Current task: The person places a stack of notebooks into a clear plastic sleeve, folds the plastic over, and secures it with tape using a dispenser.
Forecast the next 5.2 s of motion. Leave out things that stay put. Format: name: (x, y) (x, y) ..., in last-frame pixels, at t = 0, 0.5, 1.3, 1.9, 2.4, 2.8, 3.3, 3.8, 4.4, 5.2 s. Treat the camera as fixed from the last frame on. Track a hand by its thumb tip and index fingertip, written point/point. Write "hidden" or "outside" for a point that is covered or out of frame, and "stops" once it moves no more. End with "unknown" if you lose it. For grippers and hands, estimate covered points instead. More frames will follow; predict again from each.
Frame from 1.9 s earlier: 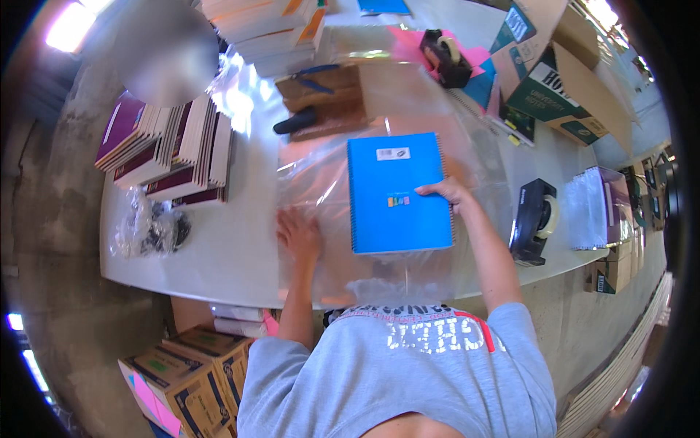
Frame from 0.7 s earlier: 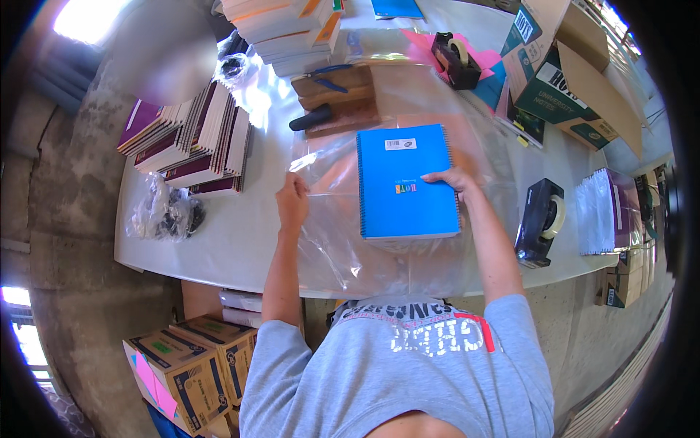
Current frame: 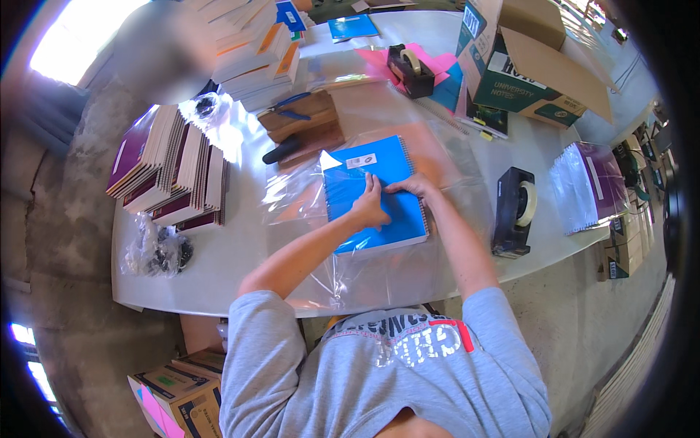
left hand: (382, 221)/(374, 169) (390, 198)/(371, 173) (346, 126)/(347, 125) (362, 235)/(359, 187) (367, 232)/(362, 184) (373, 229)/(384, 172) (377, 230)/(390, 182) (378, 220)/(394, 186) (378, 230)/(354, 185) (371, 219)/(364, 184)
right hand: (386, 189)/(392, 185) (384, 202)/(419, 163) (391, 218)/(428, 172) (411, 206)/(442, 181) (468, 224)/(489, 216) (430, 221)/(435, 198) (421, 262)/(417, 227) (402, 125)/(398, 108) (393, 198)/(383, 189) (379, 230)/(364, 186)

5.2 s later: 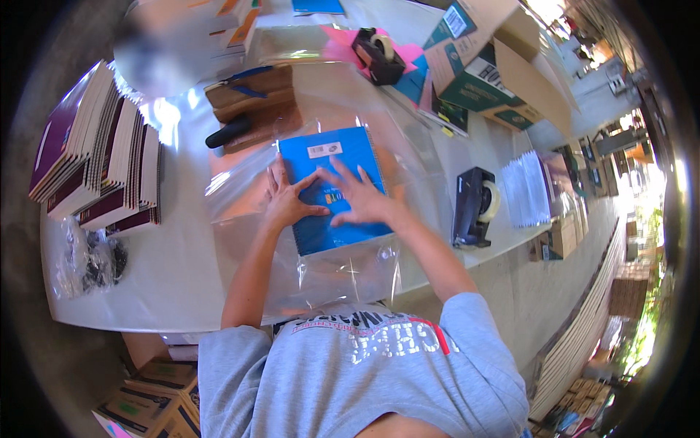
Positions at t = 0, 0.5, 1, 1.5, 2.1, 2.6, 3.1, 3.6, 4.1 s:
stack of blue spiral notebooks: (336, 189) (332, 190) (330, 191) (336, 189) (337, 194) (358, 218) (358, 234) (354, 220) (361, 222)
clear plastic sheet: (339, 206) (336, 204) (335, 205) (338, 203) (337, 197) (355, 209) (355, 222) (358, 204) (362, 211)
left hand: (327, 214)/(316, 175) (319, 213)/(312, 168) (319, 211)/(310, 167) (328, 213)/(317, 163) (307, 210)/(283, 169) (339, 258)/(291, 207) (309, 260)/(287, 239) (300, 258)/(305, 252) (319, 269)/(339, 241)
right hand: (336, 226)/(321, 179) (480, 237)/(482, 235) (477, 255)/(482, 252) (307, 187)/(318, 136) (375, 177)/(386, 148) (386, 234)/(403, 189) (431, 248)/(459, 178) (335, 140)/(306, 132) (427, 249)/(427, 218)

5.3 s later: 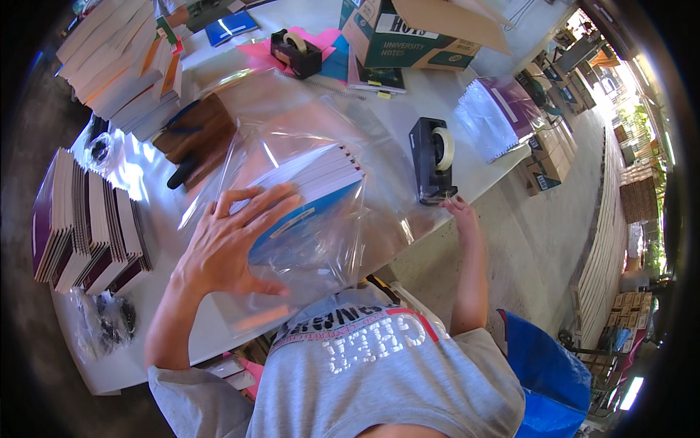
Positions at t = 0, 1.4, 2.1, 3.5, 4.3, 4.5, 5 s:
stack of blue spiral notebooks: (301, 197) (282, 206) (290, 206) (292, 199) (285, 202) (287, 198) (290, 223)
clear plastic sheet: (297, 199) (279, 199) (288, 203) (294, 206) (289, 211) (291, 204) (294, 225)
left hand: (280, 295)/(295, 199) (277, 241)/(254, 222) (260, 201)/(249, 168) (284, 222)/(265, 208) (281, 224)/(251, 218) (282, 226)/(252, 220) (342, 189)/(348, 107)
right hand: (447, 199)/(443, 201) (329, 192)/(325, 175) (308, 165)/(305, 159) (444, 171)/(439, 176) (307, 237)/(303, 245) (295, 212)/(293, 226) (275, 319)/(266, 312)

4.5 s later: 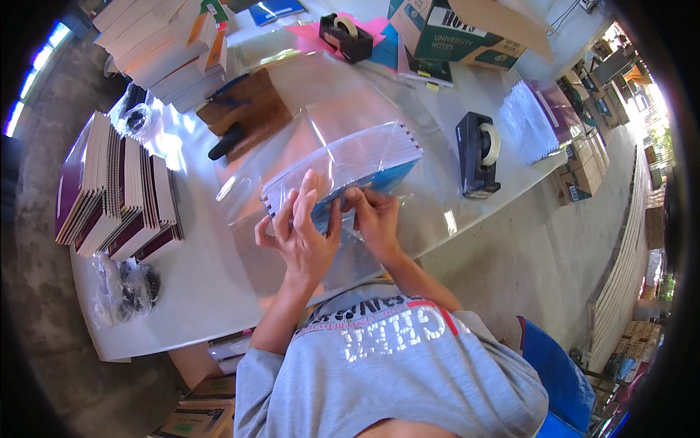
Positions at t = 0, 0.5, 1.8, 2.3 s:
stack of blue spiral notebooks: (345, 175) (343, 200) (341, 207) (326, 209)
clear plastic sheet: (346, 182) (347, 203) (342, 209) (329, 212)
left hand: (335, 203)/(309, 192) (397, 173)/(410, 94) (280, 316)/(191, 292) (305, 252)/(258, 233)
right hand: (347, 191)/(343, 205) (310, 299)/(301, 291) (500, 171)/(490, 131) (400, 220)/(360, 203)

